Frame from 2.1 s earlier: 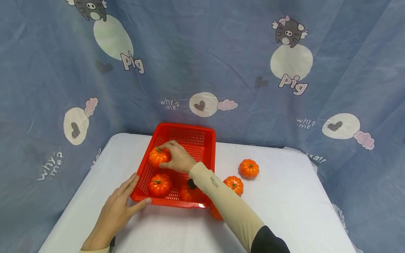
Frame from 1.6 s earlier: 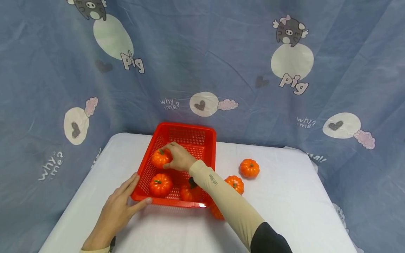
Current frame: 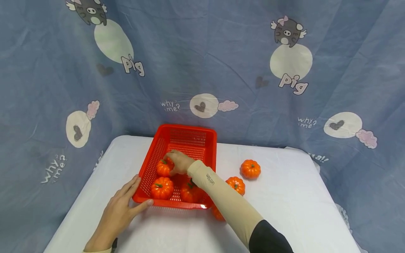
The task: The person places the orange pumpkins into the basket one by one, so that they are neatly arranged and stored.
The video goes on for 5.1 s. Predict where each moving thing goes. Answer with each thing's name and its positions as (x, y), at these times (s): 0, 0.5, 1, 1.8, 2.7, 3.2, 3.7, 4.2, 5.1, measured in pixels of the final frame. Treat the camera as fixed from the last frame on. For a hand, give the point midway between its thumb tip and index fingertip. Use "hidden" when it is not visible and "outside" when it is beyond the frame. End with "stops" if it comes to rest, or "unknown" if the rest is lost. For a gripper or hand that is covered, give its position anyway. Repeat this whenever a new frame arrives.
right hand: (161, 166) (164, 162) (171, 162) (194, 160) (231, 158) (244, 160) (245, 164) (243, 168) (244, 167)

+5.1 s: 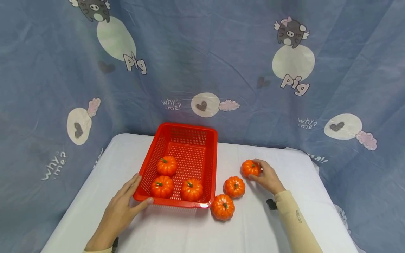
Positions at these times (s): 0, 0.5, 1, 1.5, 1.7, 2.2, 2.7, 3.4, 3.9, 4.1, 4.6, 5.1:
small orange pumpkin: (251, 169) (252, 166) (250, 163) (244, 160) (241, 159) (233, 159) (222, 157) (212, 156) (207, 155) (205, 155) (202, 160) (199, 164)
right hand: (245, 167) (245, 165) (242, 162) (237, 159) (234, 159) (225, 158) (214, 156) (204, 156) (198, 153) (196, 154) (192, 158) (189, 163)

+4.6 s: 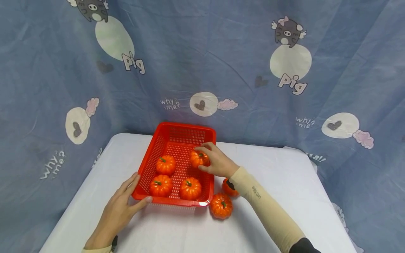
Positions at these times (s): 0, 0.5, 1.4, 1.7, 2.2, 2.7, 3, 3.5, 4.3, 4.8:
small orange pumpkin: (200, 159) (197, 163) (194, 168) stops
right hand: (191, 157) (188, 162) (186, 168) (185, 167) (185, 167) (187, 165) (191, 166) (208, 167) (225, 178) (227, 184)

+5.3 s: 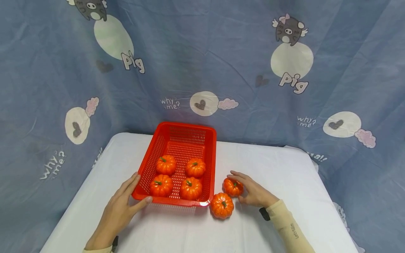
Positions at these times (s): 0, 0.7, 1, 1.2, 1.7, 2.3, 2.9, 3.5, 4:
small orange pumpkin: (233, 186) (233, 185) (233, 185) (233, 185) (234, 182) (234, 175) (233, 161) (221, 151) (203, 144)
right hand: (227, 187) (226, 185) (226, 184) (226, 184) (226, 182) (227, 175) (227, 161) (215, 152) (197, 145)

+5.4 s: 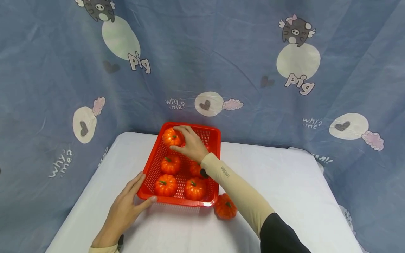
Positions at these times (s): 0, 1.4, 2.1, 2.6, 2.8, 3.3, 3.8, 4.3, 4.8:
small orange pumpkin: (173, 138) (174, 145) (175, 147) stops
right hand: (166, 138) (167, 144) (168, 145) (169, 143) (169, 143) (171, 150) (176, 158) (186, 165) (202, 172)

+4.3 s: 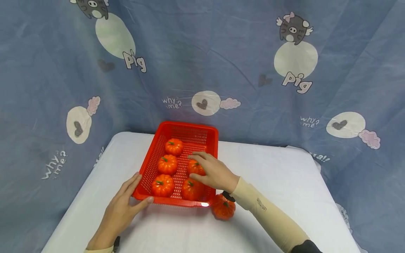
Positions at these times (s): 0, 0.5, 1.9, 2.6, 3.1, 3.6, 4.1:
small orange pumpkin: (223, 207) (223, 207) (223, 207) (224, 207) (229, 205) (233, 195) (235, 184)
right hand: (183, 165) (198, 172) (218, 206) (216, 207) (220, 205) (225, 195) (228, 183)

